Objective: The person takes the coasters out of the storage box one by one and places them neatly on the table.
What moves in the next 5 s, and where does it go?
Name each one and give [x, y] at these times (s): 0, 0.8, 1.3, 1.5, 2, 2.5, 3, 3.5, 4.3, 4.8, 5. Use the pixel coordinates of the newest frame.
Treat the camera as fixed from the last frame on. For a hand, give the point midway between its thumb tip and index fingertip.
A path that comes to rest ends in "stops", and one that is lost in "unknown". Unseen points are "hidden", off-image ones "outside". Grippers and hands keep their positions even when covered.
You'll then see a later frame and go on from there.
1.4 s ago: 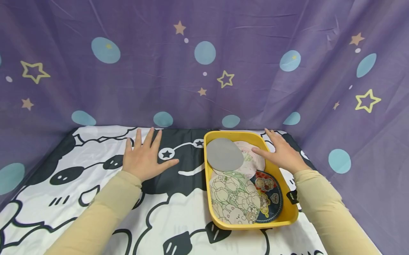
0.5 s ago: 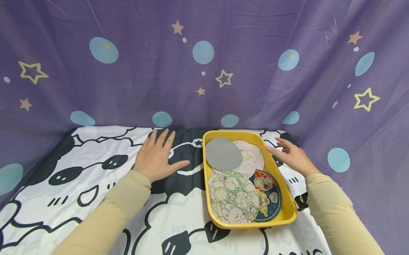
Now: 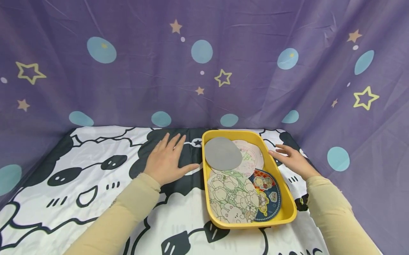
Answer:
left hand: [186, 150] [197, 155] [202, 155] [205, 155] [211, 153] [219, 152] [226, 147] [231, 151] [244, 149] [247, 160] [244, 163]
right hand: [268, 148] [264, 156] [263, 158] [263, 159] stops

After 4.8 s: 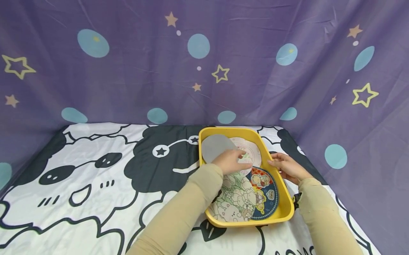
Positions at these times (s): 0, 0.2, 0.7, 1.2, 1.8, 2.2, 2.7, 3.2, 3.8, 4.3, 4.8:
green floral round coaster: [231, 196] [231, 196] [231, 196] [231, 196] [231, 196] [231, 196] [232, 199] [233, 200] [236, 197] [236, 193] [236, 186]
left hand: [244, 158] [242, 161] [237, 170] [233, 175] [232, 174] [231, 176] [232, 176] [229, 182] [233, 180] [235, 178] [234, 175]

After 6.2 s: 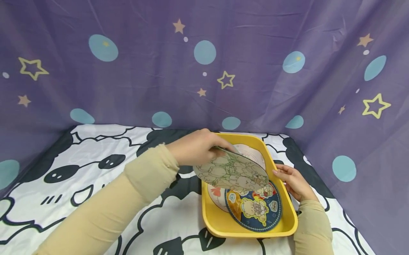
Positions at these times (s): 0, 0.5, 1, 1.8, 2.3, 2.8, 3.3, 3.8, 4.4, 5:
green floral round coaster: [230, 169] [226, 162] [222, 158] [210, 149] [201, 148] [195, 146] [186, 142] [176, 141] [172, 145] [174, 151]
left hand: [224, 153] [211, 145] [203, 144] [188, 141] [180, 144] [174, 144] [165, 142] [156, 141] [154, 147] [156, 152]

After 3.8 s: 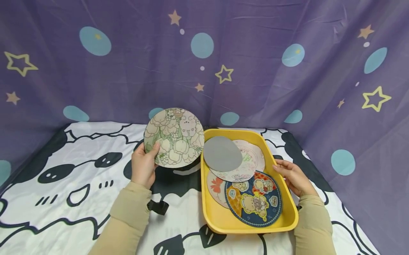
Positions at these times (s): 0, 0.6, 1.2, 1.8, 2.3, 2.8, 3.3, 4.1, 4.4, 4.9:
green floral round coaster: [174, 138] [170, 143] [172, 149] [175, 153] [176, 157] [176, 160] stops
left hand: [154, 139] [151, 144] [154, 149] [157, 153] [158, 156] [158, 158] [159, 159] [160, 157] [158, 155] [150, 152]

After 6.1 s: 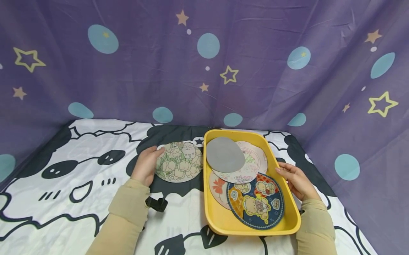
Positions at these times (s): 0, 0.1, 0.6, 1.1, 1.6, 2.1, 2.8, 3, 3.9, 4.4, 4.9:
left hand: [154, 147] [155, 147] [165, 137] [186, 127] [207, 129] [214, 136] [215, 148] [215, 149] [214, 148] [215, 147] [215, 151]

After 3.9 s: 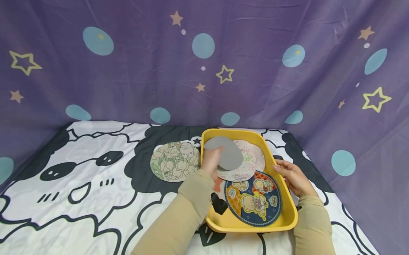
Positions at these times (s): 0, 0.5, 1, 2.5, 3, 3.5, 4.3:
plain gray coaster: [224, 153] [224, 153] [226, 153] [219, 130] [194, 124] [173, 125] [145, 138]
left hand: [211, 147] [212, 146] [212, 150] [200, 131] [175, 126] [154, 128] [126, 140]

